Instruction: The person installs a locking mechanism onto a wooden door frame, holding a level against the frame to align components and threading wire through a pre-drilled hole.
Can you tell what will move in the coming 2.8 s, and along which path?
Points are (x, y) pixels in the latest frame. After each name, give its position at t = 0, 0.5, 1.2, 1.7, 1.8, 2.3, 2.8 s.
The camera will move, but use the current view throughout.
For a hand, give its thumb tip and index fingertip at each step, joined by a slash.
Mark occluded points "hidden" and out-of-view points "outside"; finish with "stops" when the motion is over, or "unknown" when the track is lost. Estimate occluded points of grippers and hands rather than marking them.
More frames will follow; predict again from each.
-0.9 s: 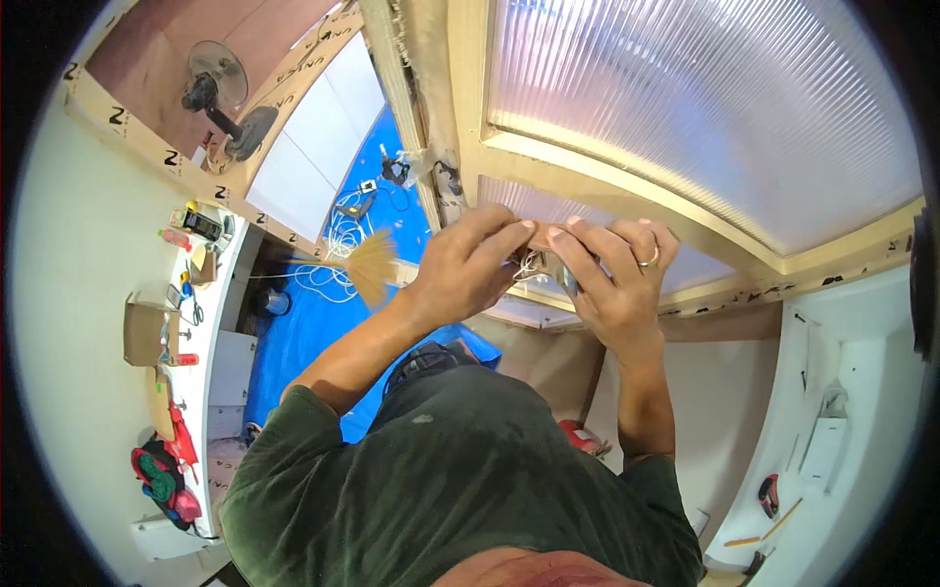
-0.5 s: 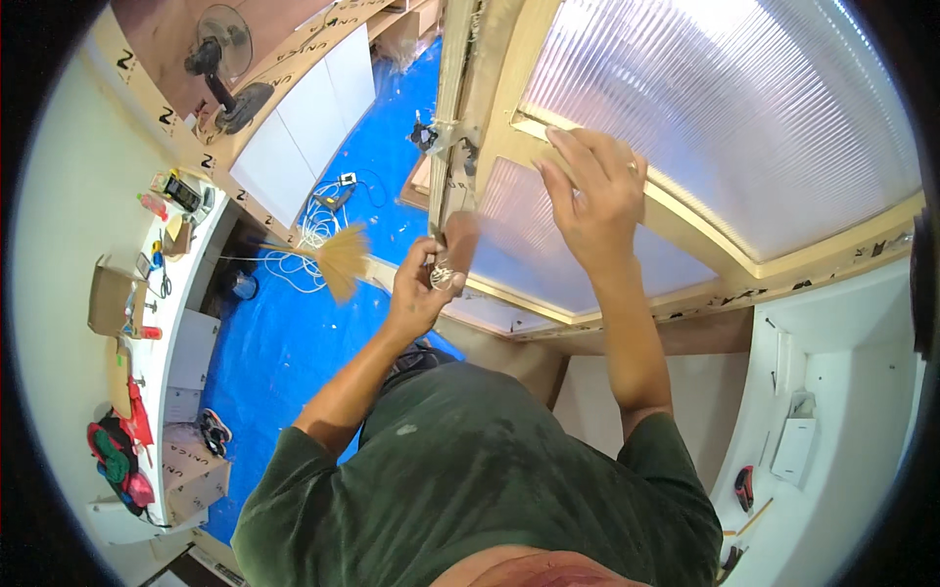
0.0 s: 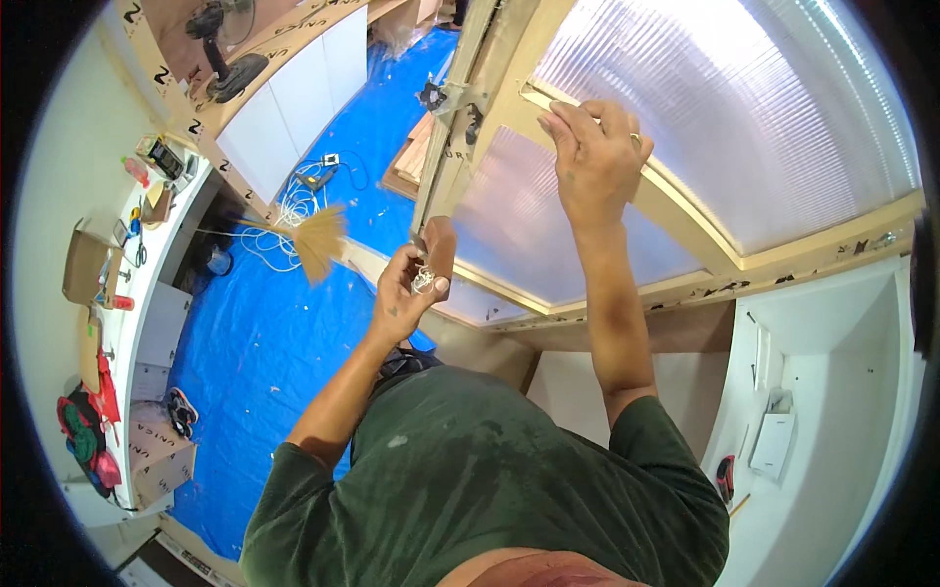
brown lock mechanism with white wires: (435, 255) (450, 209) (591, 166) (579, 155) (580, 156) (554, 141) (529, 130)
left hand: (446, 282)/(429, 257) (467, 236)/(442, 208) (564, 175)/(596, 135) (538, 163)/(564, 116) (537, 163)/(569, 119) (510, 146)/(541, 100) (483, 132)/(514, 92)
right hand: (543, 118)/(553, 109) (588, 150)/(594, 138) (587, 198)/(620, 149) (585, 191)/(613, 153) (584, 192)/(611, 155) (565, 173)/(584, 143) (544, 160)/(554, 136)

